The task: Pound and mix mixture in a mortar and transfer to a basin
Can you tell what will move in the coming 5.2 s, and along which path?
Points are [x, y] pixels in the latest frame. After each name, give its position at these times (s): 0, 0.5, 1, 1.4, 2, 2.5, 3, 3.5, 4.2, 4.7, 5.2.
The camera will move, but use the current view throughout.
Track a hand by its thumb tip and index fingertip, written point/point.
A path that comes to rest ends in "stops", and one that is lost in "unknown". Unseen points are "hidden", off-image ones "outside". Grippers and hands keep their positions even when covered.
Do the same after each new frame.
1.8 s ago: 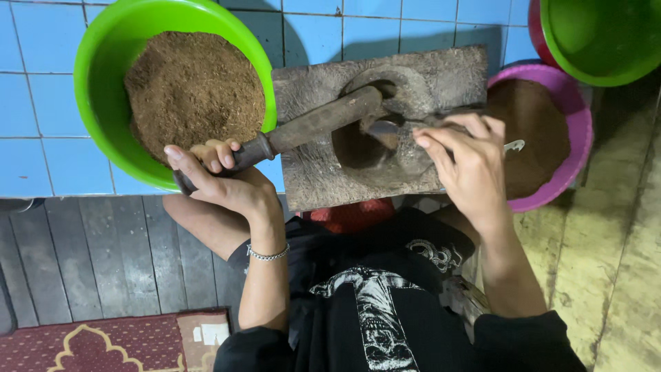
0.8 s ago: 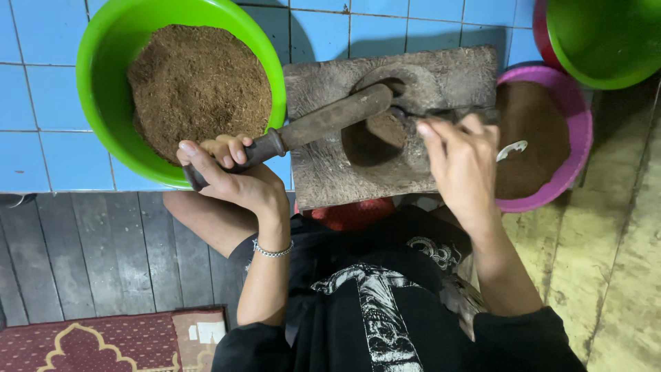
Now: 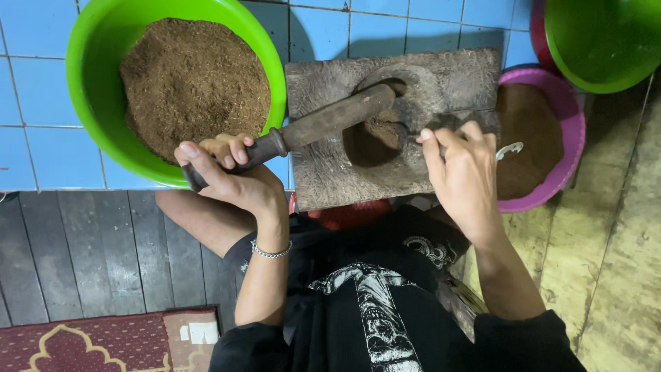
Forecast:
metal spoon: [419, 137] [418, 143] [424, 164] [424, 115] [429, 156] [432, 115] [432, 152] [450, 138] [420, 152] [436, 146] [424, 143]
left hand: [182, 148]/[209, 151] [183, 147]/[205, 150] [181, 149]/[203, 148] [187, 150]/[201, 146] [186, 158]/[207, 159] [182, 153]/[206, 158] [183, 152]/[207, 158] [183, 149]/[207, 158] [183, 146]/[211, 158] [168, 141]/[205, 155] [173, 141]/[205, 158]
right hand: [429, 131]/[426, 142] [425, 154]/[421, 146] [432, 164]/[427, 159] [418, 131]/[417, 126] [434, 188]/[429, 170] [431, 131]/[429, 123] [434, 167]/[432, 154] [452, 148]/[448, 144] [414, 132]/[426, 106] [435, 142]/[447, 140] [426, 141]/[424, 150]

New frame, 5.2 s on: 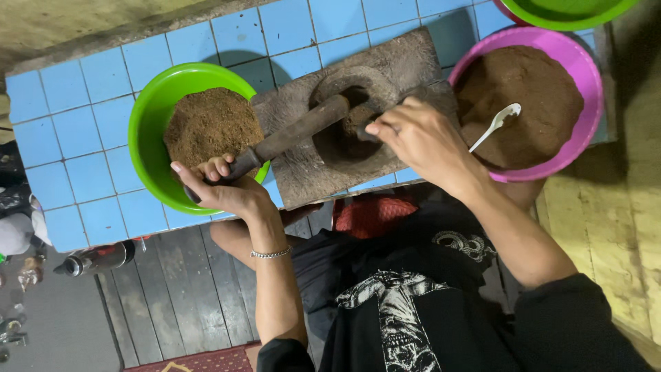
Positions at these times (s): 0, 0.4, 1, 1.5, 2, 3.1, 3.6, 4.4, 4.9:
metal spoon: [380, 128] [358, 100] [363, 92] [364, 90] [358, 98] hidden [351, 79] [346, 96] [387, 80]
left hand: [175, 171]/[203, 180] [178, 167]/[208, 184] [177, 167]/[207, 184] [177, 172]/[204, 183] [178, 169]/[205, 186] [179, 172]/[207, 182] [180, 171]/[210, 179] [178, 166]/[202, 180] [178, 133]/[192, 150]
right hand: [377, 126]/[386, 135] [356, 95]/[358, 98] [363, 81]/[364, 91] [365, 72]/[378, 87] [354, 84]/[358, 94] [340, 62]/[356, 84] [334, 62]/[349, 68] [333, 85]/[342, 91] [371, 58]/[373, 74]

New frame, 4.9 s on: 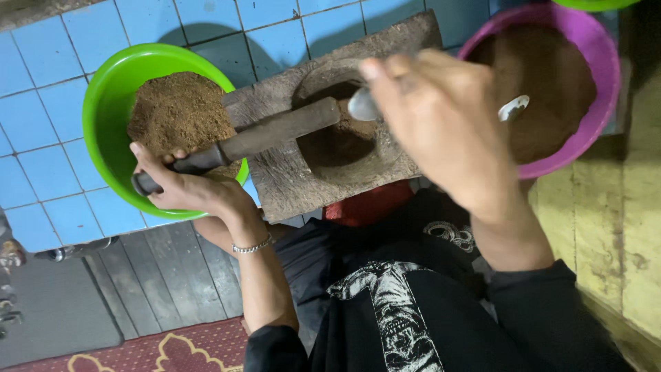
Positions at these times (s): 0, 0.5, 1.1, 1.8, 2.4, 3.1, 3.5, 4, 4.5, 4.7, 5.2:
metal spoon: [384, 93] [364, 83] [351, 85] [363, 72] [358, 90] [377, 94] [375, 100] [377, 96] [371, 101] [373, 100] [386, 115]
left hand: [134, 151]/[154, 168] [137, 144]/[127, 148] [142, 149]/[153, 160] [140, 147]/[148, 157] [142, 147]/[157, 159] [142, 148]/[138, 141] [143, 148]/[137, 143] [147, 151]/[145, 151] [141, 147]/[138, 154] [138, 149]/[154, 168] [123, 156]/[143, 144]
right hand: [364, 67]/[367, 84] [351, 52]/[357, 55] [335, 60]/[348, 56] [349, 47]/[359, 47] [347, 66]/[359, 68] [367, 70]/[375, 79] [360, 78]/[378, 85] [362, 77]/[376, 81] [361, 68]/[369, 87] [358, 67]/[372, 84] [380, 87]/[385, 114]

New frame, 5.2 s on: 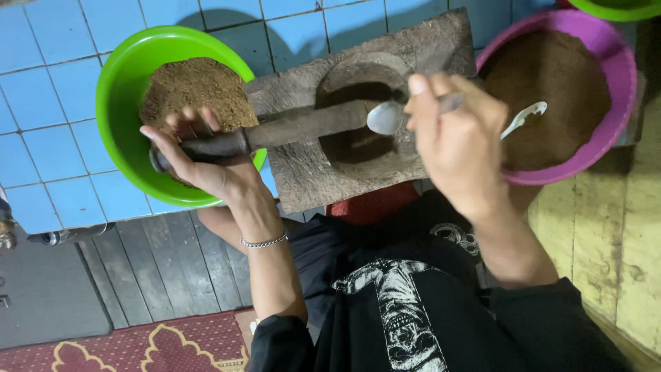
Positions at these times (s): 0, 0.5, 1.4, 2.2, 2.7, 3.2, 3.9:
metal spoon: [418, 111] [429, 100] [431, 86] [393, 61] [417, 52] [406, 68] [399, 71]
left hand: [146, 138]/[166, 126] [152, 128]/[172, 128] [179, 143]/[185, 142] [173, 124]/[192, 143] [185, 132]/[190, 148] [186, 134]/[193, 149] [185, 129]/[193, 143]
right hand: [418, 81]/[415, 111] [425, 76]/[418, 105] [417, 56]/[422, 87] [376, 32]/[391, 33] [405, 20]/[415, 51] [395, 40]/[400, 59] [383, 45]/[392, 67]

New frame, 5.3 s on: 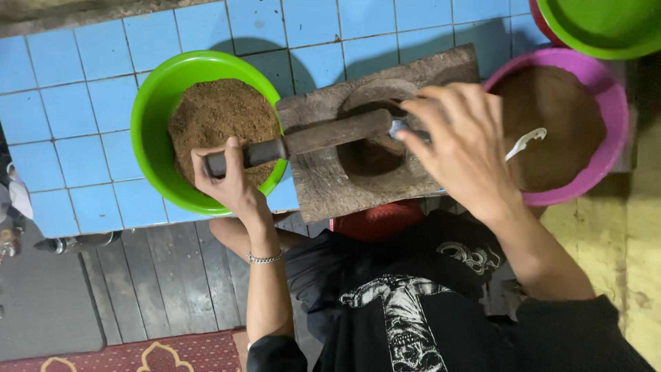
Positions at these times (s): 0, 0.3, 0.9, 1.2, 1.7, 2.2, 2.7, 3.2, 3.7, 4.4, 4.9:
dark metal pestle: [299, 144] [299, 148] [301, 139] [336, 46] [359, 27] [362, 39] [363, 34] stops
metal spoon: [421, 135] [425, 130] [434, 119] [439, 113] stops
rectangular wooden mortar: [382, 134] [382, 134] [382, 134] [382, 134] [382, 134] [382, 134] [382, 134] [383, 124] [394, 123] [393, 129] [422, 147]
left hand: [228, 139]/[228, 157] [233, 147]/[220, 154] [253, 156]/[253, 136] [265, 67]/[268, 37] [312, 41]/[311, 30] [317, 60]/[323, 41] [323, 53]/[325, 26] [367, 48]/[350, 62] [377, 65]/[348, 70] [351, 82]/[329, 98] [371, 128]/[348, 141]
right hand: [397, 137]/[411, 100] [368, 148]/[361, 108] [377, 137]/[372, 110] [419, 56]/[424, 7] [420, 35]/[415, 3] [415, 41]/[412, 19] [416, 43]/[415, 15] [496, 122]/[498, 107] [408, 184]/[427, 159] [441, 163]/[434, 143] [476, 134]/[507, 73]

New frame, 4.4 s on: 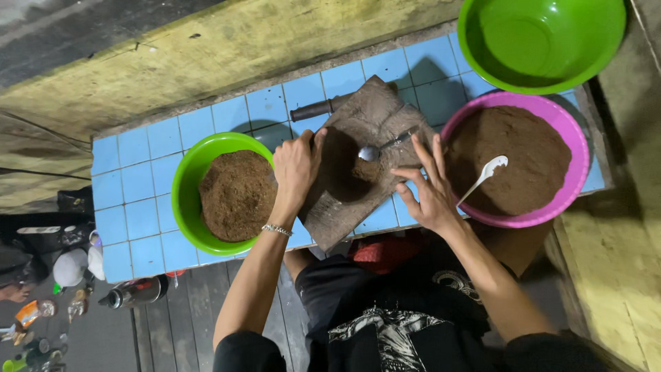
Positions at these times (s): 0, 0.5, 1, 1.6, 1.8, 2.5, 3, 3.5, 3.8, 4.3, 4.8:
metal spoon: [388, 144] [388, 144] [388, 144] [388, 144] [388, 144] [388, 144] [388, 144] [388, 144] [388, 144] [436, 162] [447, 164]
rectangular wooden mortar: [362, 163] [385, 175] [395, 173] [386, 173] [369, 179] [384, 178] [404, 173] [414, 170] [428, 159] [430, 155] [428, 153]
left hand: [323, 132]/[312, 146] [342, 164]/[330, 177] [340, 173]/[338, 177] [342, 155]/[342, 152] [322, 167]/[323, 169] [338, 172]/[323, 149] [376, 165]/[358, 139] [403, 160]/[385, 132] [408, 149]/[387, 120] [403, 131]/[389, 100] [402, 133]/[387, 100]
right hand: [399, 185]/[394, 171] [424, 159]/[434, 111] [435, 135]/[439, 91] [422, 171]/[435, 139] [409, 172]/[422, 142] [420, 171]/[428, 139] [441, 166]/[446, 143] [449, 165]/[457, 148] [434, 143]/[450, 108] [448, 174]/[441, 165] [460, 184]/[440, 174]

